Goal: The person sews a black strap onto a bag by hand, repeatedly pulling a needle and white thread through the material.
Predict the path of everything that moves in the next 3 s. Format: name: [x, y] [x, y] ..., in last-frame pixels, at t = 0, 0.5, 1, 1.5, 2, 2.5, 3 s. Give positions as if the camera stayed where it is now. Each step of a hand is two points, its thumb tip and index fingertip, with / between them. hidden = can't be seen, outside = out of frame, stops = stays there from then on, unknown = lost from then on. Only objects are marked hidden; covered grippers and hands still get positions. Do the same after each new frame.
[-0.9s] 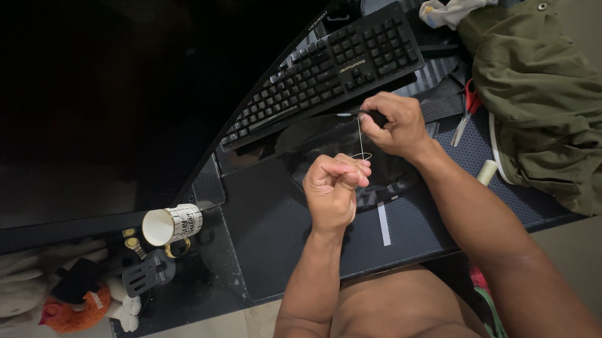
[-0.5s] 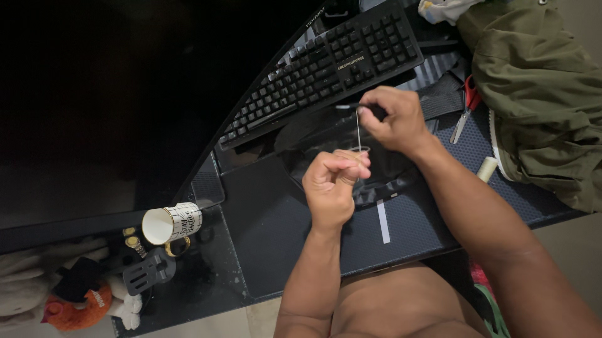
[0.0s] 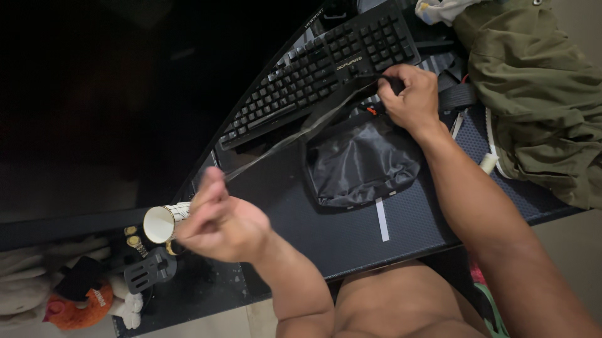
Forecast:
sewing needle with white thread: [224, 178] [159, 240] [344, 139] [351, 128] [355, 129] [343, 154] [355, 131]
left hand: [221, 192]/[223, 197] [149, 247]/[151, 255] [340, 151]/[339, 145] [356, 138]/[354, 136] [357, 139]/[357, 135] [334, 162]/[334, 162] [354, 141]/[353, 138]
right hand: [382, 80]/[387, 75] [389, 70]/[392, 64] [364, 107]/[364, 105] [360, 120]/[360, 113] [358, 123]/[359, 114] [361, 116]/[364, 111] [363, 119]/[367, 114]

